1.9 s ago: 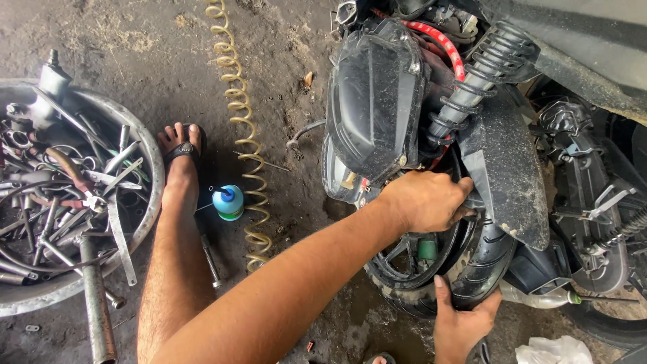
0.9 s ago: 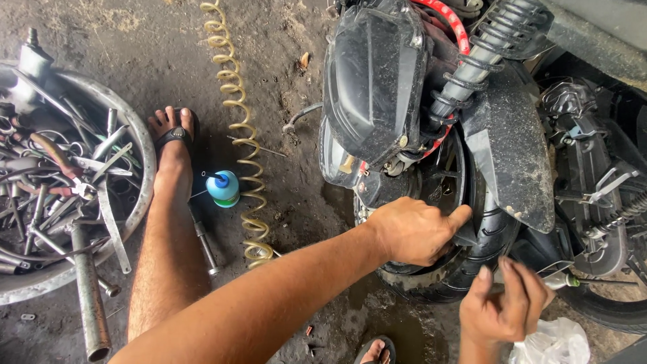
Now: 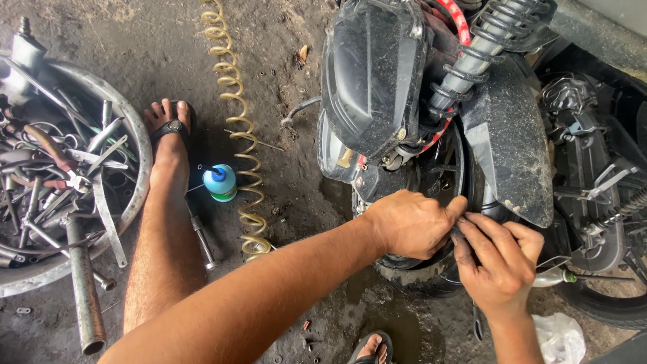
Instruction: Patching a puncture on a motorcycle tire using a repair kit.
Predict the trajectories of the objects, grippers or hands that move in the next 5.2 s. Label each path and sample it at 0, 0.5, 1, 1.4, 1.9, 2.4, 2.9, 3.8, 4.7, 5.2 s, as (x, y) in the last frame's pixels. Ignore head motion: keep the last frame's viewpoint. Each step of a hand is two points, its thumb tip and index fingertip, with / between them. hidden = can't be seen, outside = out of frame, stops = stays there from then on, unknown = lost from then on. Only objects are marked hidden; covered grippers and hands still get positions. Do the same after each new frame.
folded dark gray sandpaper piece: (457, 230) (463, 227) (461, 227) (464, 228) (459, 238) (445, 264) (432, 272) (428, 276) (428, 269) (433, 259)
left hand: (442, 239)/(450, 210) (439, 241)/(448, 210) (438, 239)/(449, 208) (440, 240)/(451, 209) (436, 251)/(447, 219) (415, 267)/(437, 237) (407, 265)/(431, 244) (400, 266)/(427, 245) (403, 265)/(427, 244) (411, 268)/(429, 228)
right hand: (457, 232)/(463, 222) (547, 324)/(514, 311) (497, 299)/(479, 284) (501, 301)/(476, 273) (469, 297)/(467, 266) (490, 302)/(473, 263) (489, 305)/(465, 271) (481, 300)/(464, 275) (457, 289)/(475, 283) (440, 270)/(442, 259)

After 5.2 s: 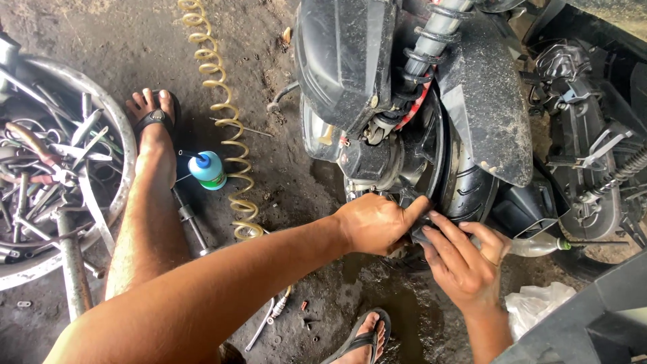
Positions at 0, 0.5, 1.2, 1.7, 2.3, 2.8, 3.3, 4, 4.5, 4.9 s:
motorcycle rear wheel with black tire: (441, 194) (441, 194) (441, 194) (437, 224) (440, 214) (437, 215) (438, 211) stops
folded dark gray sandpaper piece: (421, 230) (416, 227) (418, 227) (430, 213) (452, 170) (451, 165) (453, 157) (452, 150) stops
left hand: (401, 241)/(416, 200) (406, 240)/(434, 178) (405, 236)/(437, 177) (419, 223)/(438, 191) (449, 185)/(452, 157) (451, 178)/(459, 146) (449, 173)/(457, 141) (449, 167)/(449, 142) stops
right hand: (429, 241)/(429, 229) (425, 237)/(423, 216) (426, 241)/(425, 217) (472, 268)/(484, 249) (480, 290)/(460, 278) (480, 273)/(467, 262) (438, 263)/(483, 262) (411, 250)/(477, 236) (405, 255)/(475, 239) (492, 298)/(480, 264)

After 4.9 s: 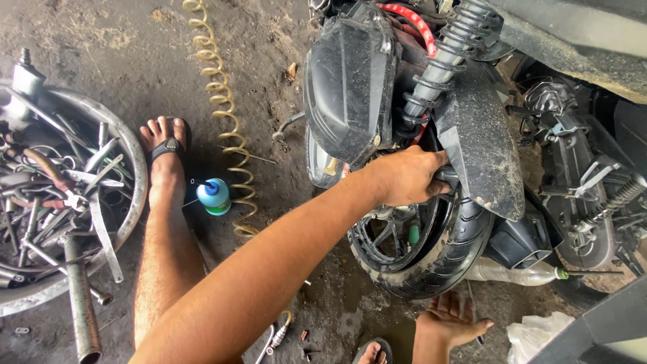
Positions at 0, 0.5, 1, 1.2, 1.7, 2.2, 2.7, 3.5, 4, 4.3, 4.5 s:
folded dark gray sandpaper piece: (446, 176) (444, 180) (445, 193) (448, 212) (427, 240) (425, 242) (422, 243) (414, 260) (407, 267) (404, 272) (403, 271)
left hand: (444, 192)/(443, 168) (444, 194)/(444, 172) (440, 205)/(436, 178) (436, 222)/(437, 193) (411, 254)/(432, 208) (405, 254)/(429, 206) (409, 255)/(435, 202) (403, 273)/(430, 220) (388, 276)/(425, 231) stops
right hand: (485, 319)/(473, 285) (446, 282)/(452, 267) (485, 254)/(496, 252) (457, 232)/(467, 219) (437, 245)/(433, 231) (430, 251)/(431, 229) (431, 250)/(425, 232) (423, 268)/(418, 251) (416, 275)/(410, 260) (411, 279)/(408, 261) (410, 278)/(405, 260)

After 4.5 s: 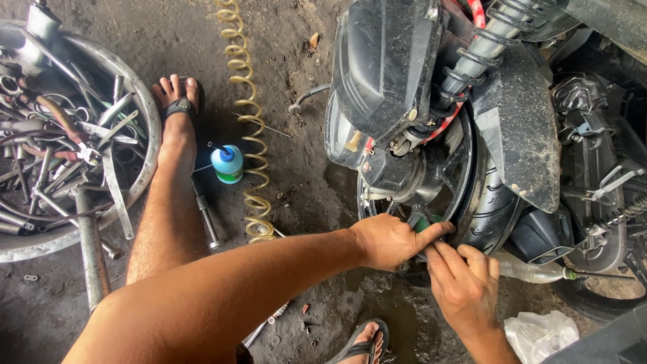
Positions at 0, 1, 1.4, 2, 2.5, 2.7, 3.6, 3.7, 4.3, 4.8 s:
folded dark gray sandpaper piece: (424, 254) (424, 255) (424, 254) (422, 255) (422, 257) (422, 255) (431, 250) (432, 246) (449, 220) (450, 221)
left hand: (406, 255)/(450, 219) (405, 254)/(449, 220) (407, 252)/(449, 222) (408, 251)/(450, 226) (405, 250)/(449, 228) (405, 249)/(439, 233) (409, 245)/(437, 236) (411, 242)/(439, 232) (442, 228)/(459, 200) (432, 239)/(474, 182)
right hand: (430, 261)/(429, 242) (433, 261)/(432, 243) (433, 259)/(430, 244) (432, 263)/(430, 244) (428, 261)/(430, 246) (429, 261)/(431, 248) (404, 277)/(438, 268) (398, 269)/(436, 266) (475, 241)/(489, 230) (452, 228)/(459, 211)

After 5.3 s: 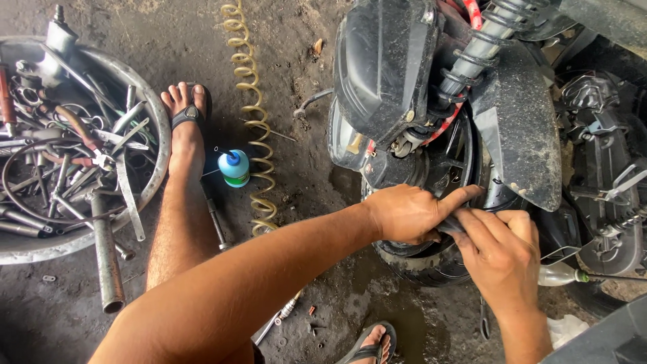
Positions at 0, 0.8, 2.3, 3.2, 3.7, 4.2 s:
motorcycle rear wheel with black tire: (465, 214) (465, 214) (457, 237) stops
folded dark gray sandpaper piece: (450, 222) (447, 224) (457, 222) (463, 221) (470, 210) (471, 208)
left hand: (434, 240)/(476, 183) (435, 243)/(474, 186) (444, 234)/(457, 205) (455, 232)/(461, 207) (464, 223)/(467, 197) (468, 220)/(469, 193)
right hand: (456, 230)/(460, 211) (461, 229)/(458, 216) (472, 293)/(458, 278) (473, 304)/(452, 299) (468, 283)/(462, 258) (478, 297)/(469, 276)

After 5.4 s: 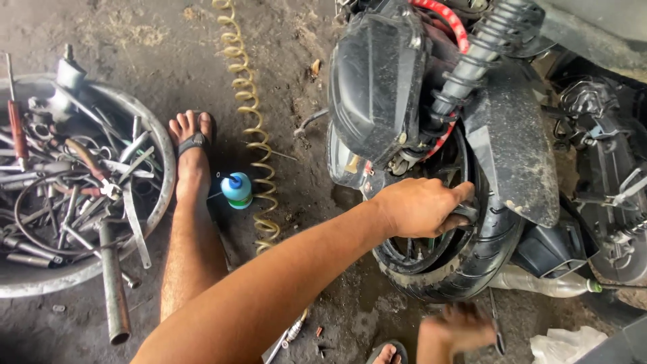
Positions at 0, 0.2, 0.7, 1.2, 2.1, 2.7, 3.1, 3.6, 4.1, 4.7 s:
left hand: (463, 222)/(461, 196) (461, 221)/(460, 193) (460, 220)/(460, 193) (464, 218)/(461, 189) (463, 220)/(460, 193) (458, 225)/(457, 194) (449, 219)/(457, 193) (446, 226)/(453, 192) (447, 221)/(451, 189) (443, 224)/(450, 187)
right hand: (485, 301)/(471, 280) (485, 305)/(471, 295) (484, 294)/(469, 286) (480, 300)/(469, 278) (487, 297)/(472, 281) (489, 297)/(474, 289) (524, 267)/(538, 269) (477, 221)/(474, 204) (468, 212)/(471, 195) (473, 209)/(476, 202)

